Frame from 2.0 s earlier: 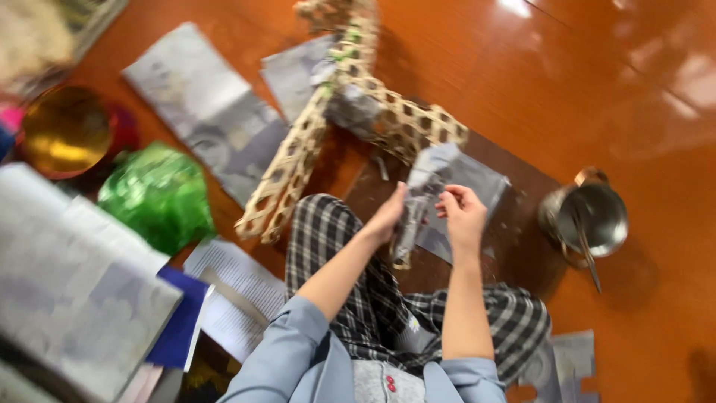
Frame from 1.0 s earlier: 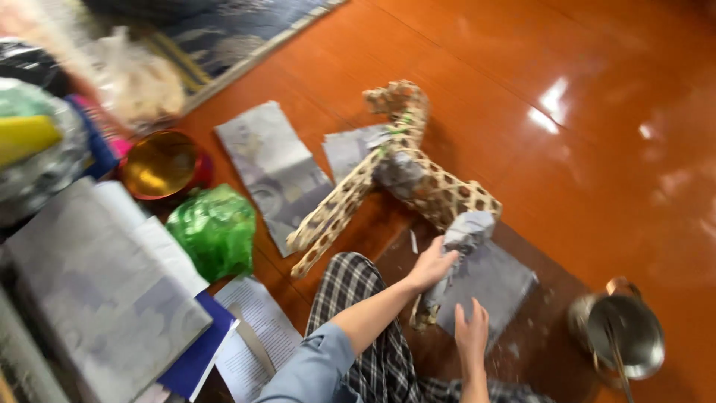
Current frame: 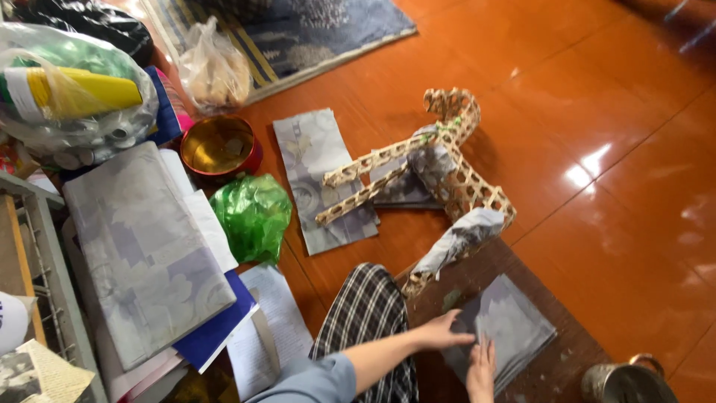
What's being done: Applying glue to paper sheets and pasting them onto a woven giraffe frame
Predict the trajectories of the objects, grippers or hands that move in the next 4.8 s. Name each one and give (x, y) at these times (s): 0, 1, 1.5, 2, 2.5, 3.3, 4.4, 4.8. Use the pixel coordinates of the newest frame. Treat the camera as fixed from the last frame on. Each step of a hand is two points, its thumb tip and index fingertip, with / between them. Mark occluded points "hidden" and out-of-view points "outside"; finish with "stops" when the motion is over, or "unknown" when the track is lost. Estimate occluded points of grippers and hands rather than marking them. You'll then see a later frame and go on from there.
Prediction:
pair of glue chopsticks: hidden outside outside (527, 305) (496, 372) (589, 402) (522, 379) (573, 328)
grey patterned paper sheet: (503, 330) (506, 325) (509, 326) (495, 312) (504, 319) (524, 332) (509, 327) (504, 325)
left hand: (474, 339)/(461, 311) (456, 339)/(453, 322) (457, 334)/(454, 324) (448, 328)/(447, 320) (449, 326)/(449, 329) (466, 369)/(460, 340) (458, 346)/(456, 334) (456, 349)/(453, 334)
right hand: (477, 346)/(484, 330) outside outside (503, 337)/(508, 320) outside/(471, 402) outside outside (540, 377)/(555, 355)

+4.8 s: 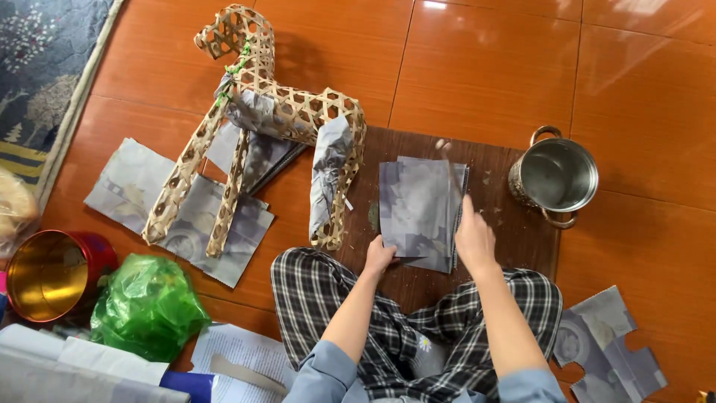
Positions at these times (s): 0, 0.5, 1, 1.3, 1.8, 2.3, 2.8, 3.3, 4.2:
woven bamboo giraffe frame: (285, 112) (285, 112) (285, 112) (285, 112) (285, 112) (285, 112) (285, 112) (285, 112) (310, 108)
pair of glue chopsticks: (453, 174) (403, 172) (405, 268) (428, 211) (416, 269) (457, 188) (502, 180) (572, 220) (572, 220)
grey patterned paper sheet: (414, 208) (414, 204) (412, 211) (410, 217) (416, 214) (417, 218) (413, 224) (413, 225) (505, 290)
left hand: (402, 251)/(395, 239) (397, 251)/(394, 238) (394, 231)/(397, 233) (391, 236)/(392, 235) (394, 237)/(398, 233) (392, 242)/(397, 238) (394, 247)/(394, 240) (398, 250)/(398, 256) (166, 216)/(174, 204)
right hand: (464, 226)/(465, 197) (419, 218)/(416, 191) (424, 312)/(422, 287) (438, 248)/(442, 231) (443, 322)/(437, 293) (462, 241)/(466, 212) (495, 218)/(498, 209) (524, 233)/(508, 229) (554, 291)/(552, 286)

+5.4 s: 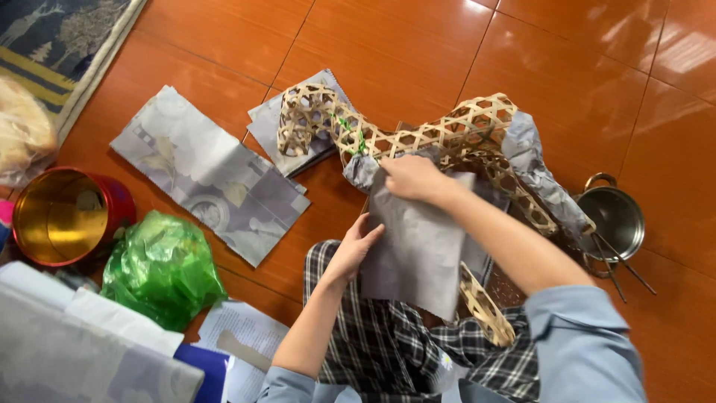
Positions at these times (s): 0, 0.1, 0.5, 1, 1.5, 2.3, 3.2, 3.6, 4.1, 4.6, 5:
grey patterned paper sheet: (416, 241) (410, 229) (419, 222) (419, 215) (411, 229) (406, 209) (413, 210) (398, 193) (398, 194) (396, 190) (400, 196)
left hand: (380, 225)/(368, 212) (380, 220)/(376, 206) (384, 168)/(382, 166) (385, 167)/(387, 148) (385, 166)/(379, 145) (404, 179)/(375, 162) (400, 176)/(369, 163) (408, 220)/(430, 235) (398, 235)/(417, 233) (420, 199)/(391, 193) (404, 171)/(406, 180)
right hand: (389, 182)/(388, 172) (378, 170)/(380, 163) (375, 153)/(380, 145) (381, 196)/(393, 165) (385, 193)/(397, 185) (403, 224)/(415, 197) (431, 203)/(426, 199) (406, 218)/(398, 195) (390, 240)/(393, 227) (423, 246)/(424, 226) (421, 248)/(422, 226)

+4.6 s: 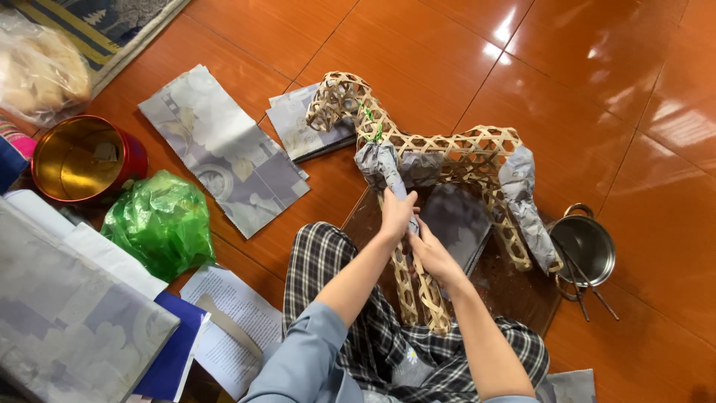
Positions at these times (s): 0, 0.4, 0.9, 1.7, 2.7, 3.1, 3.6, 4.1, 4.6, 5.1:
woven bamboo giraffe frame: (436, 154) (438, 154) (438, 154) (447, 91) (359, 94) stops
pair of glue chopsticks: (586, 287) (586, 287) (586, 287) (586, 287) (586, 287) (586, 287) (586, 287) (585, 257) (492, 263) (472, 209)
grey patterned paper sheet: (395, 185) (397, 192) (400, 199) (394, 176) (394, 176) (394, 176) (394, 176) (394, 176) (394, 176) hidden
grey patterned paper sheet: (456, 224) (456, 224) (456, 224) (456, 224) (456, 224) (455, 232) (448, 232) (443, 229) (433, 223) (432, 222)
left hand: (415, 193)/(390, 186) (405, 169)/(405, 178) (397, 162)/(405, 176) (397, 226)/(386, 204) (398, 191)/(405, 201) (411, 262)/(398, 244) (413, 255)/(401, 245) (401, 245)/(398, 241) stops
right hand: (411, 230)/(415, 215) (409, 227)/(412, 212) (423, 271)/(428, 248) (475, 269)/(471, 210) (436, 266)/(436, 278) (423, 266)/(432, 245) (573, 281)/(607, 277) (571, 280)/(569, 275) (495, 316)/(494, 295) (471, 265)/(472, 235)

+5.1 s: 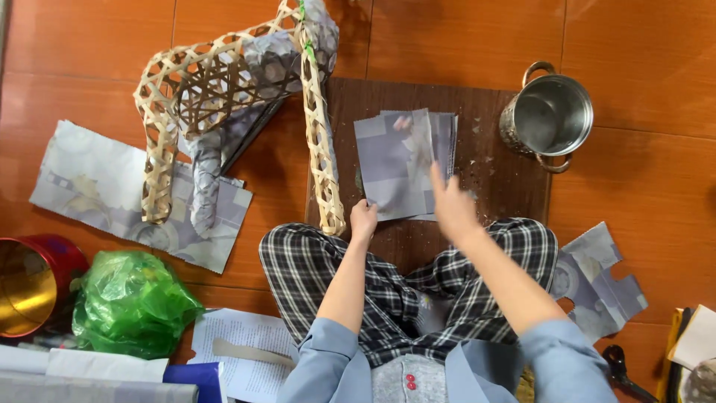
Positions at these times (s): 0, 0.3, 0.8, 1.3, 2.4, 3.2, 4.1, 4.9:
pair of glue chopsticks: (418, 146) (378, 141) (391, 229) (448, 206) (372, 141) (395, 194) (368, 147) (491, 173)
grey patterned paper sheet: (394, 166) (394, 163) (391, 161) (392, 163) (390, 156) (390, 159) (380, 144) (387, 149)
right hand: (446, 198)/(434, 167) (405, 177)/(394, 154) (416, 273)/(408, 246) (459, 263)/(457, 236) (401, 182)/(390, 156) (416, 225)/(412, 216) (395, 176)/(390, 167) (503, 224)/(503, 212)

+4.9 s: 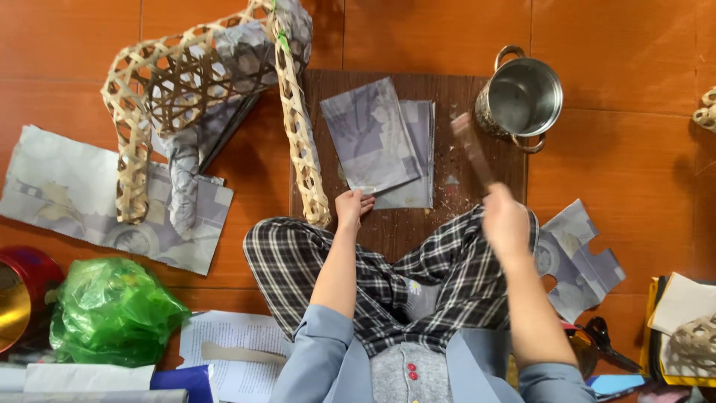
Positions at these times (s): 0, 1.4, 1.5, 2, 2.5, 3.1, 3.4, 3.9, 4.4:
woven bamboo giraffe frame: (199, 69) (239, 95) (253, 100) (270, 93) (270, 93) (270, 93) (270, 93) (268, 92) (265, 73)
pair of glue chopsticks: (473, 154) (528, 124) stops
grey patterned paper sheet: (370, 137) (488, 265) (495, 275) (367, 185) (340, 125) (338, 124) (334, 118) (339, 132) (332, 131)
left hand: (358, 189)/(361, 190) (360, 157)/(335, 138) (372, 177)/(346, 153) (271, 150)/(309, 135) (300, 119)/(279, 106) (300, 117)/(279, 103) (291, 112)/(276, 102) (299, 143)/(289, 138) (303, 149)/(295, 145)
right hand: (488, 201)/(487, 190) (622, 292)/(590, 282) (680, 318)/(632, 293) (361, 90)/(365, 97) (366, 50)/(368, 68) (365, 39)/(362, 54) (352, 39)/(352, 46) (332, 37)/(349, 49) (324, 78)/(336, 47)

